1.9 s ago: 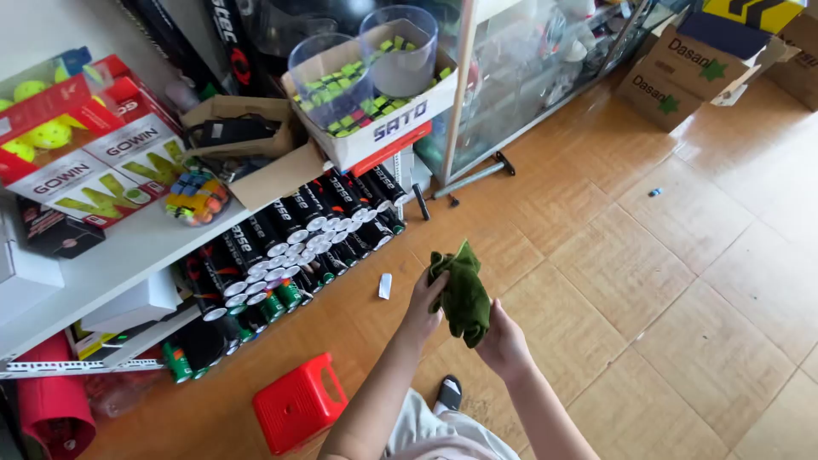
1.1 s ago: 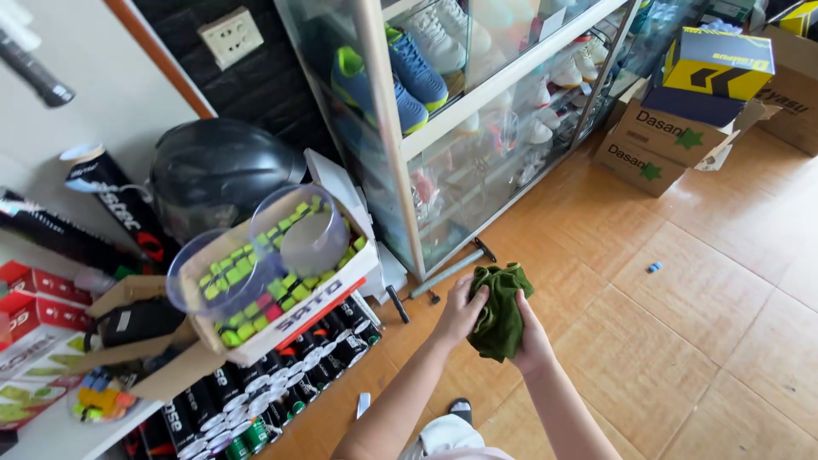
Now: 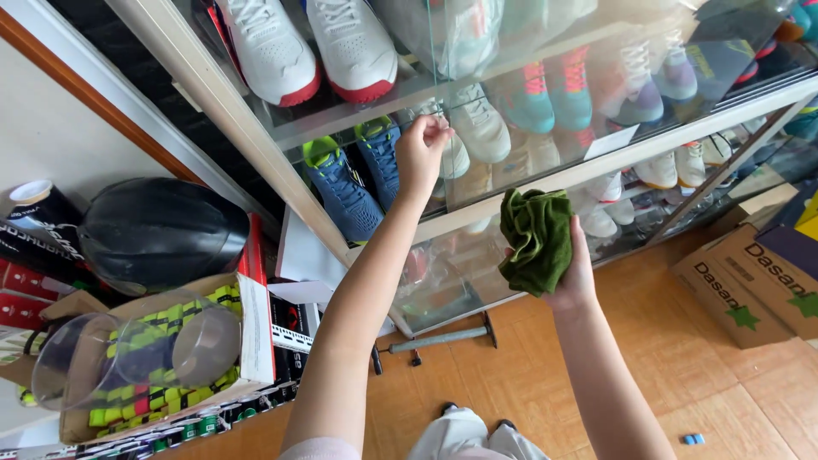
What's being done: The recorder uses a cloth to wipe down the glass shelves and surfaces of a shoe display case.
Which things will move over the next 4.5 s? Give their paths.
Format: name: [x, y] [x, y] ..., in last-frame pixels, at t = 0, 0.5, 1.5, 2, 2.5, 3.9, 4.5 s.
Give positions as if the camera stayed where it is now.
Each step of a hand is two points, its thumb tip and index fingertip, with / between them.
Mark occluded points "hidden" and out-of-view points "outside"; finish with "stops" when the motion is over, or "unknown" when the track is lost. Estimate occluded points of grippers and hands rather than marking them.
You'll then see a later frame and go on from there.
dark green cloth: [536, 240] [566, 198] outside outside hidden [600, 56] [734, 29]
left hand: [451, 132]/[441, 123] [445, 117]/[437, 118] [421, 68]/[434, 60] [432, 67]/[444, 70] [461, 74]/[459, 49] [465, 78]/[443, 47] [460, 85]/[451, 53]
right hand: [578, 216]/[535, 205] [609, 179]/[578, 160] outside outside unknown

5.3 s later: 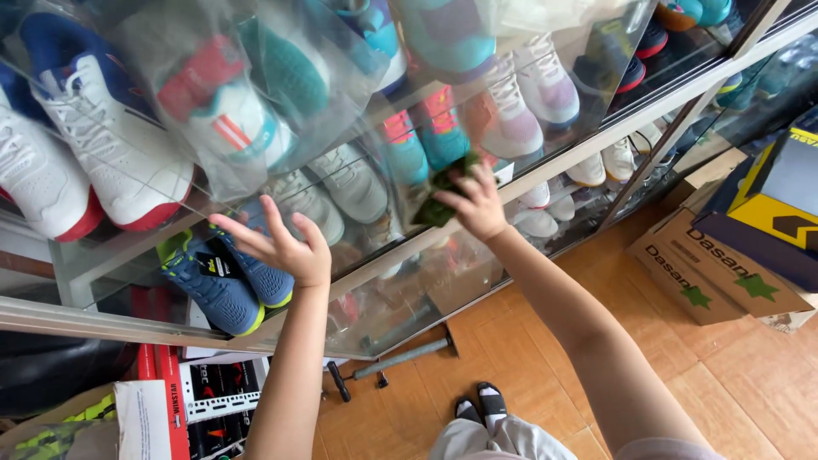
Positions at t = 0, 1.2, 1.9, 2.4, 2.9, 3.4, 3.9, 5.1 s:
dark green cloth: [447, 192] [777, 254] outside outside outside outside outside outside
left hand: [291, 218]/[264, 196] [641, 226]/[623, 203] [739, 172]/[726, 149] outside outside outside/[817, 62] outside outside
right hand: [454, 202]/[440, 195] outside/[794, 223] outside outside outside outside outside outside

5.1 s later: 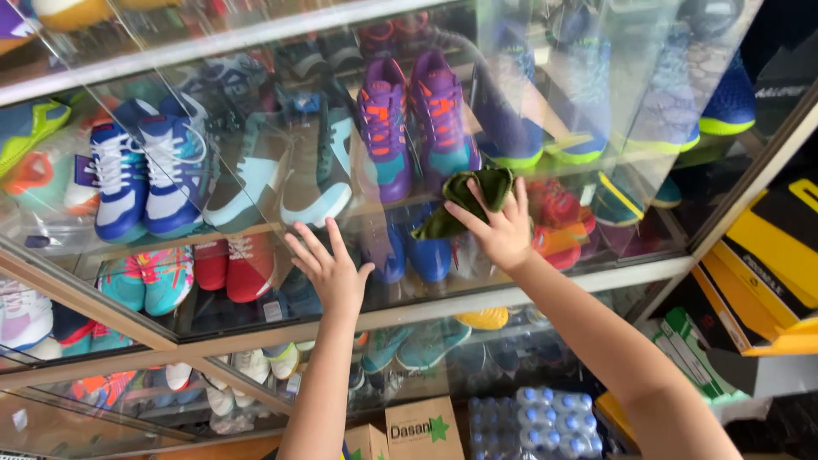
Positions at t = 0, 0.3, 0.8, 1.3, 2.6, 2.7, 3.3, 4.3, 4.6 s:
dark green cloth: [470, 201] outside [537, 39] outside hidden hidden hidden outside outside
left hand: [373, 266]/[329, 218] [372, 266]/[326, 219] [346, 228]/[302, 197] [234, 39]/outside outside outside outside outside outside
right hand: [477, 211]/[456, 199] [617, 55]/outside [524, 81]/[496, 52] outside unknown

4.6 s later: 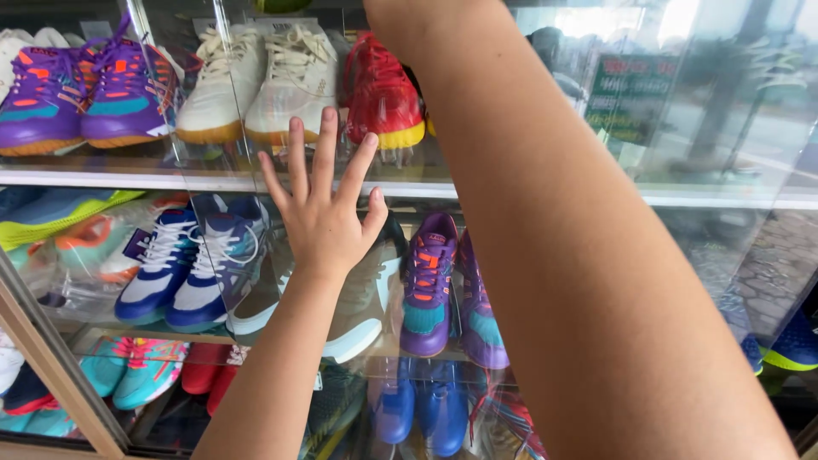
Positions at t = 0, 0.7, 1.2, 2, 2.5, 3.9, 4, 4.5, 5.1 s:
dark green cloth: outside outside outside outside [449, 313] [613, 268] [697, 285] [760, 374] outside
left hand: [375, 187]/[373, 136] [374, 176]/[348, 134] [377, 185]/[354, 151] [403, 200]/[373, 147] [413, 233]/[416, 191] [416, 385]/[410, 304] [417, 393]/[412, 309] [439, 408]/[430, 326] [445, 419]/[429, 331]

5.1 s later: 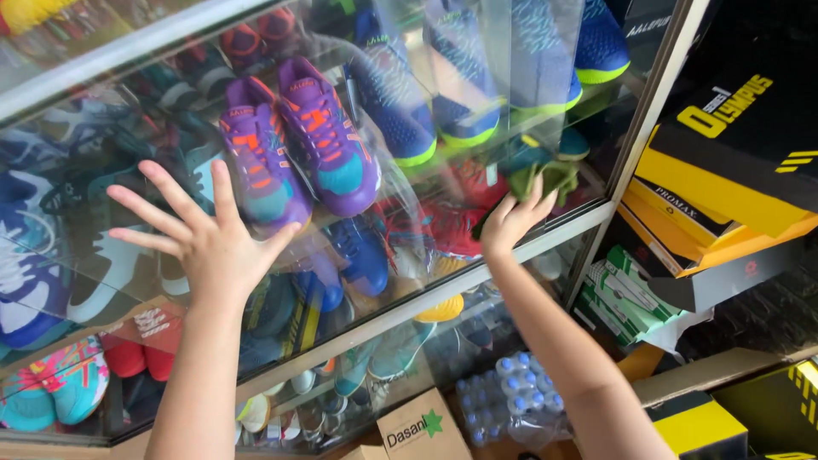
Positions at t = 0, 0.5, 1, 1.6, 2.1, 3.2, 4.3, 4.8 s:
dark green cloth: [537, 185] [417, 177] [329, 278] [566, 293] [698, 429] outside [551, 403] outside
left hand: [300, 230]/[220, 158] [328, 318]/[301, 278] [317, 343]/[280, 325] [465, 363]/[460, 341] [720, 439]/[695, 394] outside outside/[420, 453] outside
right hand: [514, 195]/[541, 172] [407, 208]/[399, 197] [346, 292]/[333, 292] [558, 292]/[570, 268] [715, 428]/[717, 413] outside [557, 415]/[555, 382] outside

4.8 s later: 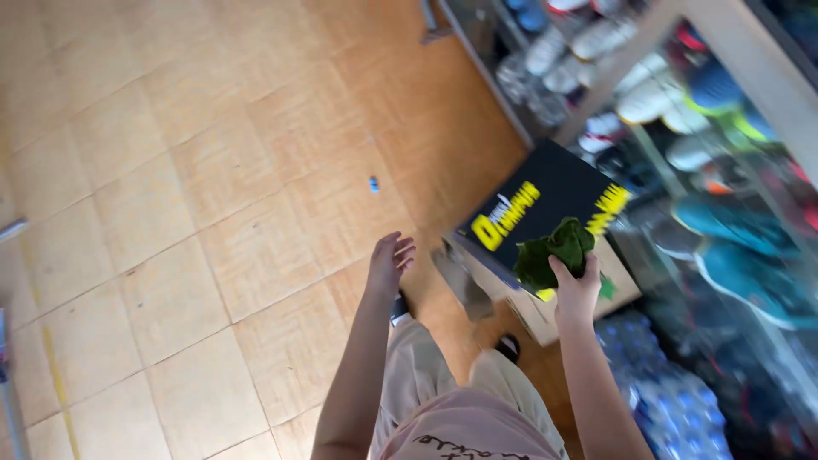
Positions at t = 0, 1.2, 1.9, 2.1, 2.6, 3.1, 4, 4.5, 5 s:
dark green cloth: [553, 254] outside outside outside outside outside outside outside outside
left hand: [392, 239]/[399, 234] [230, 56]/[239, 58] outside outside outside outside outside outside outside
right hand: [552, 259]/[573, 246] [360, 1]/outside outside outside outside outside outside outside outside

